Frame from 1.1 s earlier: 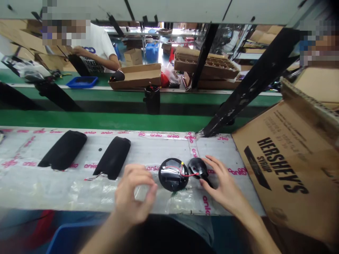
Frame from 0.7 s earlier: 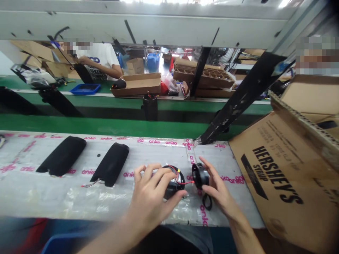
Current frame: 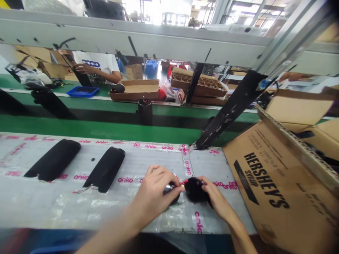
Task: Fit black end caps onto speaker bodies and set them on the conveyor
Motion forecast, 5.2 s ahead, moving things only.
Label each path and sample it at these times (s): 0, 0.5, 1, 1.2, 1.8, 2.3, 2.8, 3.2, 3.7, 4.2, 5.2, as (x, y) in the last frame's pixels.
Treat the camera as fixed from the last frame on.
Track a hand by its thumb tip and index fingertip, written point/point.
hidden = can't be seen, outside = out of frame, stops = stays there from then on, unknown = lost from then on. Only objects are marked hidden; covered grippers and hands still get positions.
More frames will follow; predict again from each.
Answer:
black end cap with strap: (195, 186) (195, 188) (192, 173) (193, 174) (196, 181) (191, 185) (187, 190) (187, 185) (187, 185) (187, 187) (180, 189)
left hand: (183, 187)/(178, 188) (182, 183)/(178, 182) (173, 180)/(177, 178) (174, 182)/(181, 181) (176, 181)/(184, 184) (175, 182)/(179, 185) (175, 190)/(178, 191) (170, 191)/(175, 194) (170, 185)/(174, 189) (171, 183)/(174, 188) (167, 184)/(171, 188)

